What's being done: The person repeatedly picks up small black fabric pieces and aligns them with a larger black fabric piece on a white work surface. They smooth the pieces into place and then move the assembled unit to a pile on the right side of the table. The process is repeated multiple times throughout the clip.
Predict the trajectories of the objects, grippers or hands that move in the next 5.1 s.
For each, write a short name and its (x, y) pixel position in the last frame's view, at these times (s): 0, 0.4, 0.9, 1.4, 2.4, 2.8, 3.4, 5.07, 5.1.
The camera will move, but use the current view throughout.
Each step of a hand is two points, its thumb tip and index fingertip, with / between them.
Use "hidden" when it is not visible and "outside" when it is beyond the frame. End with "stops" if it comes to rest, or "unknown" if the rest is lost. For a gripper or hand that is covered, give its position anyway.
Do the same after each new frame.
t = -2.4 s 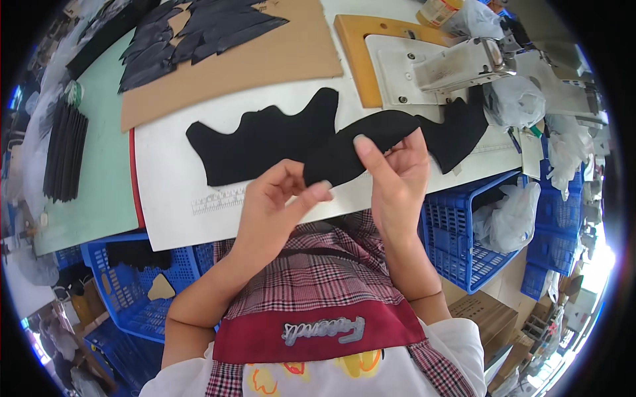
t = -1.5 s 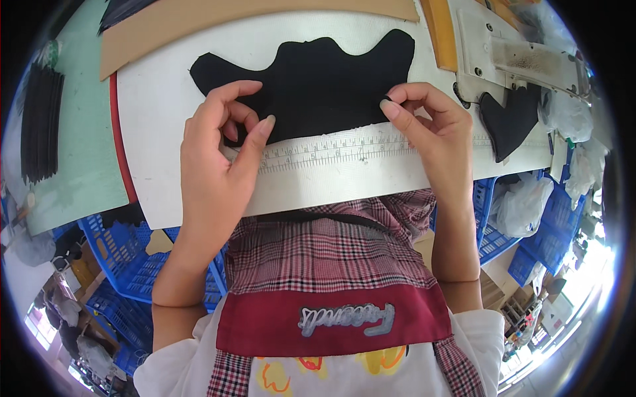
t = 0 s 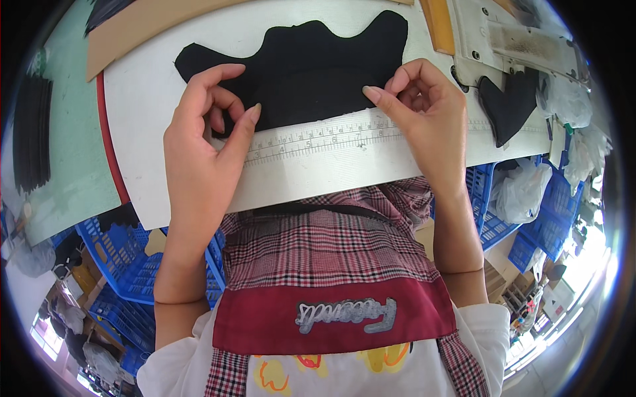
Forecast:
large black winged fabric piece: (298, 71) (303, 71) (296, 70) (341, 107) hidden hidden hidden hidden hidden
small curved black fabric piece: (303, 99) (306, 98) (299, 98) (353, 123) hidden hidden hidden hidden hidden
large black winged fabric piece: (509, 104) (509, 104) (509, 104) (510, 99) (413, 107) (307, 115) stops
left hand: (250, 114)/(243, 72) (264, 114)/(259, 60) (292, 185)/(248, 95) (315, 192)/(295, 157) unknown
right hand: (369, 93)/(392, 96) (370, 93)/(388, 93) (344, 109)/(358, 76) (489, 125)/(510, 111) (382, 147)/(369, 91) outside unknown

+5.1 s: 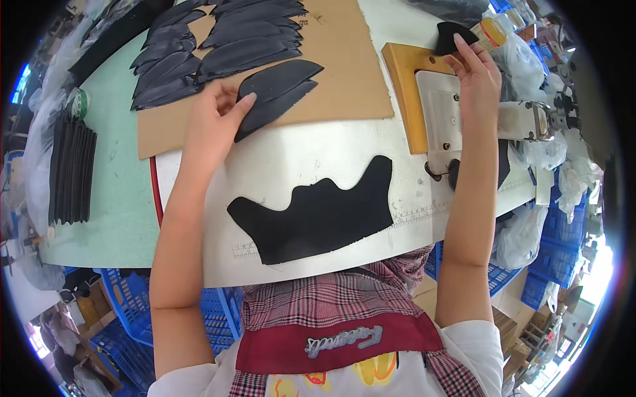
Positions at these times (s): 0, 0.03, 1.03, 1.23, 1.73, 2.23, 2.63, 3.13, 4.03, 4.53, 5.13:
large black winged fabric piece: (318, 218) (318, 218) (318, 218) (318, 218) (318, 218) (318, 218) (311, 191) (312, 189) (313, 190) (305, 184) (317, 183)
small curved black fabric piece: (455, 37) (453, 35) (382, 176) (376, 175) (368, 215) (325, 206) (318, 212) (317, 208) (318, 209) (313, 206) (333, 202)
small curved black fabric piece: (278, 79) (278, 81) (272, 56) (266, 78) (242, 131) stops
small curved black fabric piece: (278, 105) (278, 107) (270, 81) (262, 101) (242, 117) stops
left hand: (252, 97)/(241, 97) (253, 98)/(242, 94) (233, 92)/(230, 84) (228, 98)/(225, 92) (324, 257)/(321, 245) (277, 209)/(272, 211) (281, 227)/(275, 211) (280, 228)/(272, 202) (281, 231)/(275, 205) (363, 262)/(339, 196) (330, 277)/(294, 207)
right hand: (460, 41)/(459, 40) (454, 42)/(454, 39) (392, 180)/(398, 150) (386, 178)/(390, 146) (392, 203)/(397, 175) (371, 180)/(369, 169) (370, 191)/(373, 173) (363, 191)/(367, 174) (363, 193)/(368, 178) (364, 192)/(371, 178) (416, 213)/(445, 178)

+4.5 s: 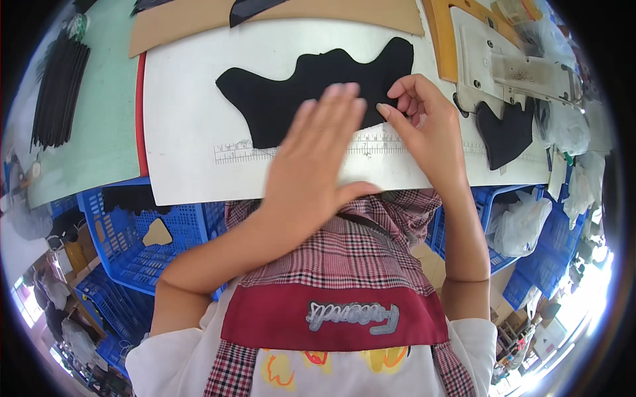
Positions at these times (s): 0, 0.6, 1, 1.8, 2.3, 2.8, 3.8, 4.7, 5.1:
large black winged fabric piece: (316, 87) (332, 89) (331, 157) hidden hidden hidden hidden hidden hidden
small curved black fabric piece: (323, 114) (344, 110) hidden hidden hidden hidden hidden hidden hidden
large black winged fabric piece: (505, 132) (505, 132) (500, 130) (350, 114) stops
small curved black fabric piece: (253, 6) (253, 6) (253, 6) outside outside outside (430, 45) (408, 151) (357, 130)
small curved black fabric piece: (252, 15) (252, 15) (252, 15) (276, 4) (271, 11) (298, 25) (252, 11) (223, 3) (223, 3)
left hand: (375, 192)/(356, 104) (331, 207)/(300, 109) (277, 172)/(296, 137) (187, 34)/(172, 29) (265, 18)/(251, 12) outside/(267, 1) (211, 7)/outside (335, 168)/(338, 159) (299, 131)/(297, 123)
right hand: (383, 110)/(394, 95) (438, 149)/(473, 119) (501, 156)/(508, 141) (278, 15)/outside outside outside (437, 63)/(441, 22) (429, 146)/(428, 129) (396, 124)/(396, 110)

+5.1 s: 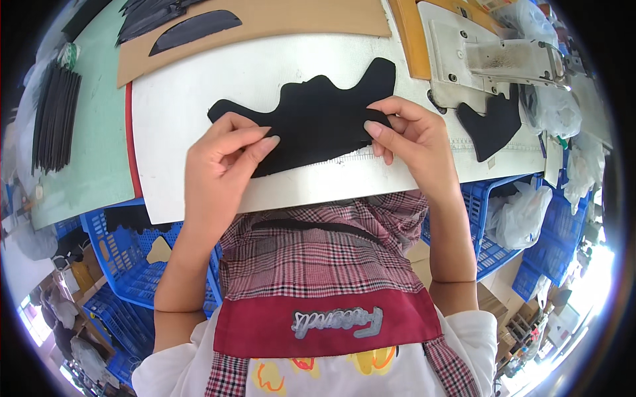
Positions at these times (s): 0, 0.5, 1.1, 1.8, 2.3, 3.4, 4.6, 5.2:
large black winged fabric piece: (310, 114) (309, 119) (310, 120) (311, 119) (311, 119) (338, 115) (40, 116) hidden
small curved black fabric piece: (320, 142) (317, 143) (315, 142) (315, 140) (315, 140) (341, 138) hidden hidden
small curved black fabric piece: (195, 31) (195, 31) (195, 31) (195, 31) (195, 31) (195, 31) (173, 35) (313, 29)
left hand: (272, 147)/(270, 139) (271, 164)/(263, 150) (274, 164)/(261, 141) (276, 164)/(259, 139) (276, 163)/(259, 139) (332, 217)/(304, 130) (60, 97)/(41, 91) (293, 115)/(295, 89)
right hand: (368, 130)/(368, 116) (373, 135)/(377, 125) (372, 133)/(375, 109) (369, 130)/(373, 112) (367, 132)/(373, 115) (440, 161)/(466, 132) (215, 63)/(208, 20) (323, 47)/(324, 31)

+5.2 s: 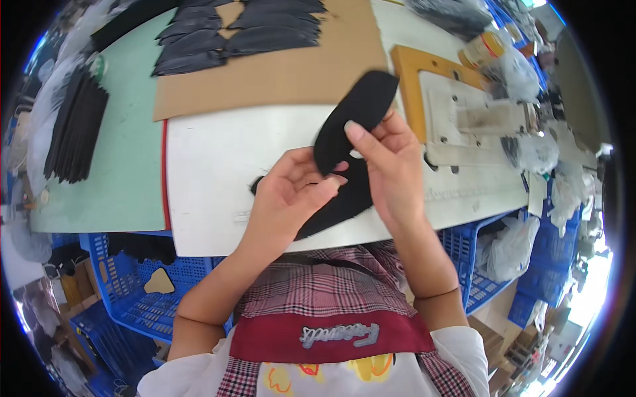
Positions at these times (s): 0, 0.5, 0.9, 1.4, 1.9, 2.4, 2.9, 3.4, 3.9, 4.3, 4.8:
small curved black fabric piece: (353, 117) (376, 202) (375, 189) (363, 220) (356, 205) (356, 202) (356, 201) (356, 201) (356, 201) (354, 202) (347, 202)
large black winged fabric piece: (338, 203) (338, 203) (343, 181) (347, 183) (347, 181) (346, 180) (346, 179) (346, 179) (344, 179) (344, 181) (336, 180)
left hand: (324, 177)/(323, 153) (306, 226)/(312, 213) (311, 206)/(315, 188) (311, 230)/(308, 222) (310, 209)/(307, 188) (316, 205)/(308, 181) (315, 203)/(307, 181) (313, 202)/(306, 181) (310, 202)/(304, 181) (308, 198)/(305, 175) (332, 266)/(313, 195)
right hand: (352, 126)/(352, 109) (383, 191)/(385, 177) (388, 187)/(390, 171) (405, 210)/(409, 196) (396, 193)/(399, 173) (395, 196)/(397, 178) (394, 198)/(396, 182) (393, 198)/(395, 183) (392, 198)/(394, 184) (391, 199)/(392, 187) (371, 210)/(378, 186)

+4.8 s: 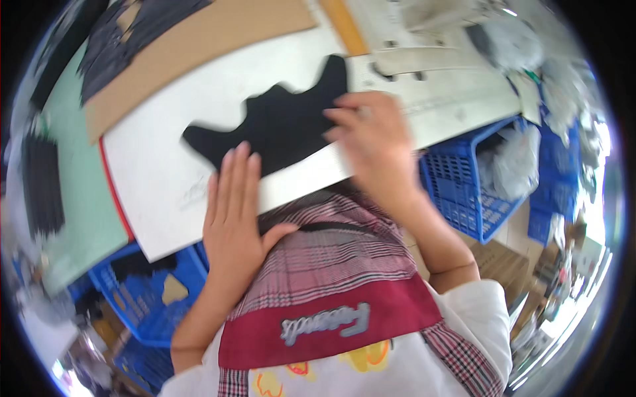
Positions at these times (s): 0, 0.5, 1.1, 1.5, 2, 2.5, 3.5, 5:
small curved black fabric piece: (288, 147) (293, 126) hidden hidden hidden hidden hidden hidden
large black winged fabric piece: (276, 127) (282, 109) hidden hidden hidden hidden hidden hidden
stack of black fabric pieces: hidden (500, 162) (500, 162) (500, 162) (500, 162) (430, 174) (443, 163) (461, 82)
blue plastic crate: (472, 179) (472, 179) (460, 186) (469, 188) (463, 192) (453, 190) stops
left hand: (305, 225)/(255, 152) (297, 187)/(281, 121) (25, 202)/(14, 179) (26, 186)/(20, 185) (49, 127)/(33, 123) (221, 113)/(208, 81) (240, 116)/(227, 82) (429, 153)/(437, 54)
right hand: (331, 148)/(327, 118) (462, 165)/(484, 157) (430, 195)/(439, 204) (425, 203)/(436, 203) (436, 198)/(417, 210) (417, 183)/(410, 189) (425, 163)/(414, 166) (486, 85)/(455, 76)

